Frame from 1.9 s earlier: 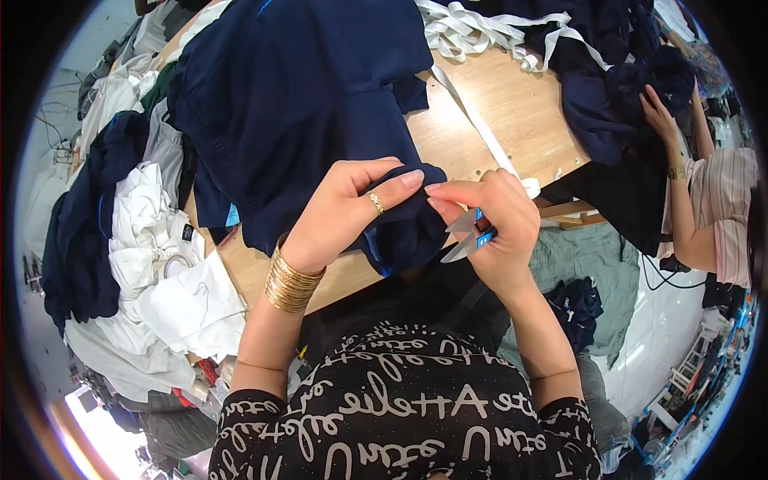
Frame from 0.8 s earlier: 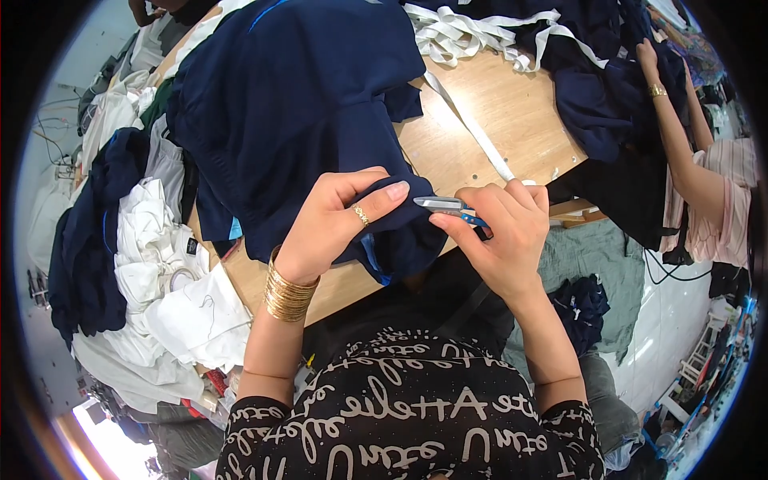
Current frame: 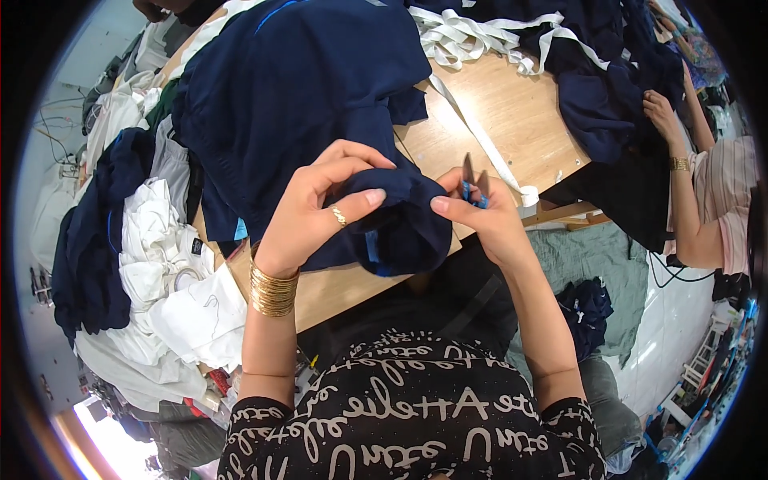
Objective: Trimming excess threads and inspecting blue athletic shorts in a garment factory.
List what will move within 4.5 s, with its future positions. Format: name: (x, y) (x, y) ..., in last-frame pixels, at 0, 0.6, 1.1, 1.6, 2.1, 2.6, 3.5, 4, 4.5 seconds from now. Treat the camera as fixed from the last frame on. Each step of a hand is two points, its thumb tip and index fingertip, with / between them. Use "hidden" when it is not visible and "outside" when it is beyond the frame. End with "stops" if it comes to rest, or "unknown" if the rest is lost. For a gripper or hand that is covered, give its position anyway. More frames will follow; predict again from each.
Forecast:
blue-handled thread snips: (474, 187) (483, 192) (468, 209) (458, 212) (480, 203) (459, 205) (483, 209) (545, 158) (545, 147)
left hand: (377, 195)/(385, 187) (395, 192)/(406, 187) (401, 189)/(411, 191) (404, 192)/(412, 201) (389, 184)/(400, 179) (393, 179)/(409, 177) (398, 179)/(413, 178) (381, 184)/(397, 181) (376, 182)/(392, 177)
right hand: (432, 204)/(430, 199) (446, 200)/(453, 193) (450, 230)/(476, 202) (442, 229)/(471, 206) (456, 216)/(484, 199) (438, 218)/(472, 202) (427, 210)/(446, 170) (496, 157)/(499, 133) (503, 141)/(500, 130)

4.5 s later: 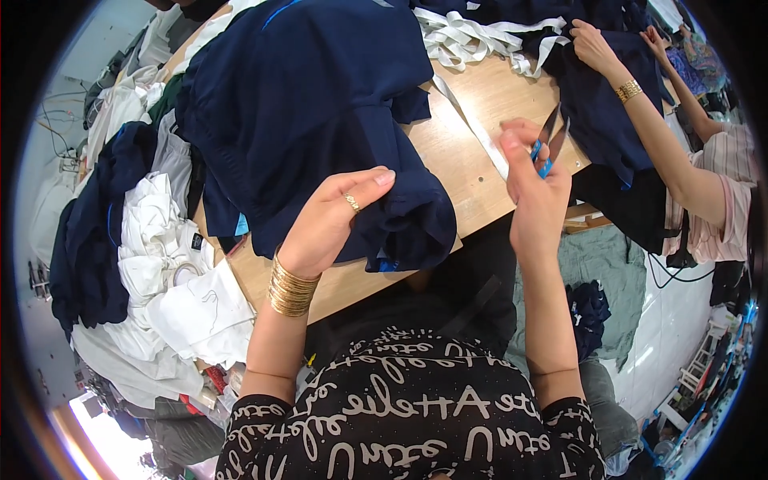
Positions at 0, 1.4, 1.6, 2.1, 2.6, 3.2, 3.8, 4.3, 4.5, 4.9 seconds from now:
blue-handled thread snips: (548, 146) (463, 211) (461, 210) (461, 208) (479, 204) (500, 197) (479, 218) (479, 221) (480, 219) (490, 215)
left hand: (382, 177)/(398, 173) (414, 179)/(418, 179) (414, 178)/(421, 180) (410, 180)/(417, 180) (409, 171)/(412, 193) (426, 210)/(415, 222) (423, 200)/(416, 216) (423, 201)/(417, 217) (425, 201)/(418, 217) (427, 197)/(424, 210)
right hand: (508, 139)/(505, 129) (446, 222)/(471, 204) (443, 221)/(469, 202) (445, 214)/(469, 198) (454, 211)/(477, 193) (458, 204)/(459, 204) (466, 229)/(491, 205) (465, 231)/(490, 207) (465, 230)/(489, 206) (469, 226)/(497, 201)

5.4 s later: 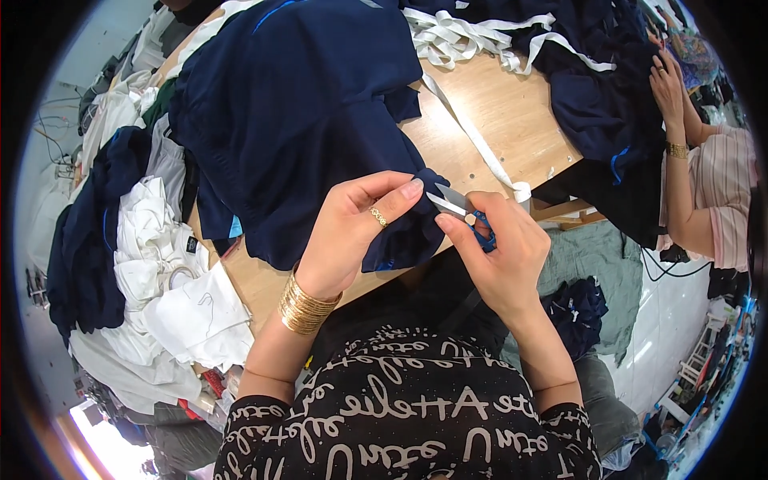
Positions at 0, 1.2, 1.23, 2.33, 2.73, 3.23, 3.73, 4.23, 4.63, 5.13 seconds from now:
navy athletic shorts with blue stripes: (317, 115) (319, 113) (318, 113) (316, 114) (317, 114) (318, 113) (318, 114) (317, 116) (308, 124) (303, 125)
blue-handled thread snips: (466, 215) (480, 208) (479, 208) (480, 207) (472, 213) (467, 205) (496, 185) (481, 187) (466, 182) (460, 179)
left hand: (412, 191)/(424, 183) (412, 192)/(419, 183) (412, 191)/(419, 181) (418, 195)/(423, 187) (415, 192)/(421, 179) (421, 196)/(428, 186) (409, 192)/(417, 183) (414, 187)/(422, 187) (408, 196)/(405, 207) (414, 227)/(405, 206)
right hand: (445, 221)/(471, 206) (453, 211)/(483, 205) (453, 211)/(484, 204) (455, 213)/(486, 205) (448, 217)/(478, 206) (446, 207)/(471, 203) (474, 188)/(487, 186) (441, 197)/(442, 174) (430, 193)/(427, 199) (429, 182)/(428, 191)

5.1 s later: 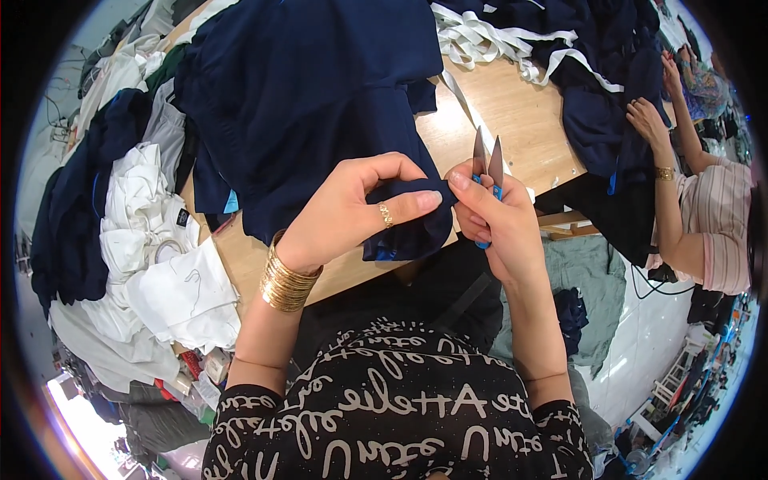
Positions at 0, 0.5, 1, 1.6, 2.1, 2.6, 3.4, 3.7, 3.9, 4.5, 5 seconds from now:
navy athletic shorts with blue stripes: (326, 101) (326, 101) (342, 114) (333, 132) (335, 132) (333, 132) (340, 102) (336, 96) (335, 111) (367, 90) (343, 126)
blue-handled thread snips: (486, 175) (486, 172) (551, 155) (418, 227) (443, 249) (439, 239) (561, 131) (480, 66) (451, 82) (536, 143) (526, 177)
left hand: (436, 217)/(426, 196) (427, 189)/(422, 199) (376, 188)/(371, 170) (349, 185)/(359, 194) (333, 177)/(365, 164) (337, 182)/(377, 169) (374, 203)/(370, 176) (357, 175)/(358, 168) (319, 229)/(320, 222) (455, 126)/(481, 92) (410, 198)/(404, 192)
right hand: (456, 174)/(451, 183) (457, 171)/(456, 183) (530, 140)/(532, 161) (422, 230)/(408, 204) (408, 241)/(420, 220) (414, 233)/(418, 217) (530, 124)/(529, 115) (457, 69)/(466, 61) (435, 85)/(443, 82) (490, 155)/(494, 141) (481, 192)/(476, 176)

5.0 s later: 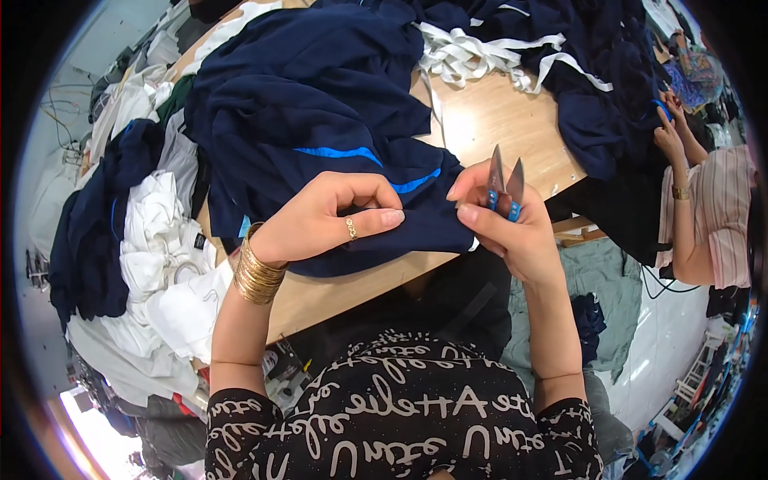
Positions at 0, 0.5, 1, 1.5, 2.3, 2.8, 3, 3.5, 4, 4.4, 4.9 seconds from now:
navy athletic shorts with blue stripes: (330, 162) (314, 173) (302, 189) (305, 195) (323, 203) (320, 199) stops
blue-handled thread snips: (504, 192) (486, 199) (456, 199) (470, 271) (436, 282) (452, 278) (415, 264) (410, 263) (426, 257) stops
left hand: (397, 221)/(394, 215) (372, 228)/(371, 224) (244, 196)/(257, 198) (253, 251)/(247, 254) (357, 283)/(366, 285) (349, 256)/(369, 251) (357, 262)/(367, 249) (363, 267)/(372, 253) (365, 267)/(373, 255) (370, 268)/(374, 261) (371, 271)/(375, 261)
right hand: (462, 211)/(457, 196) (445, 219)/(432, 196) (422, 234)/(433, 225) (449, 230)/(443, 222) (439, 271)/(422, 262) (424, 274)/(426, 253) (396, 280)/(411, 248) (399, 270)/(413, 252) (409, 263)/(424, 250) stops

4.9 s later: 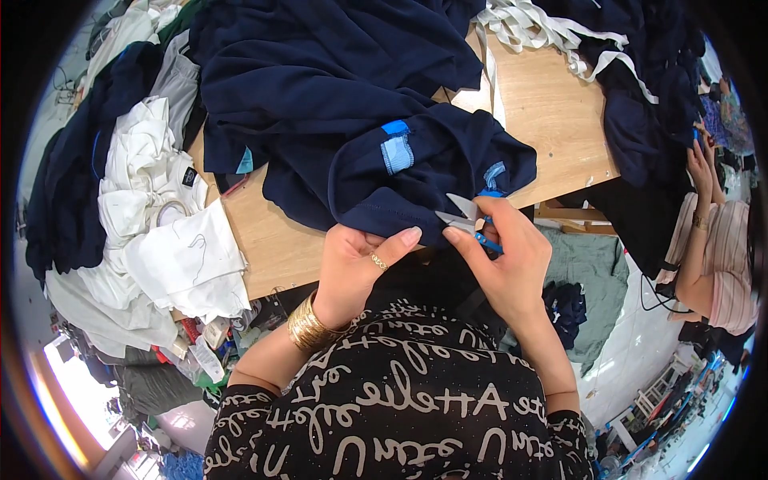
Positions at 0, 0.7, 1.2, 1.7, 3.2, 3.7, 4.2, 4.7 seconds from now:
blue-handled thread snips: (472, 223) (501, 249) (475, 231) (480, 228) (459, 236) (490, 198) (482, 204) (580, 196)
left hand: (412, 235)/(416, 223) (414, 234)/(416, 225) (421, 243)/(420, 235) (415, 240)/(417, 230) (410, 237)/(414, 225) (339, 207)/(375, 177) (364, 232)/(379, 192) (379, 259)/(383, 249)
right hand: (448, 231)/(476, 212) (454, 237)/(469, 218) (443, 238)/(456, 218) (453, 237)/(478, 201) (442, 239)/(468, 222) (454, 201)/(454, 202) (436, 218)/(443, 216) (572, 199)/(578, 193)

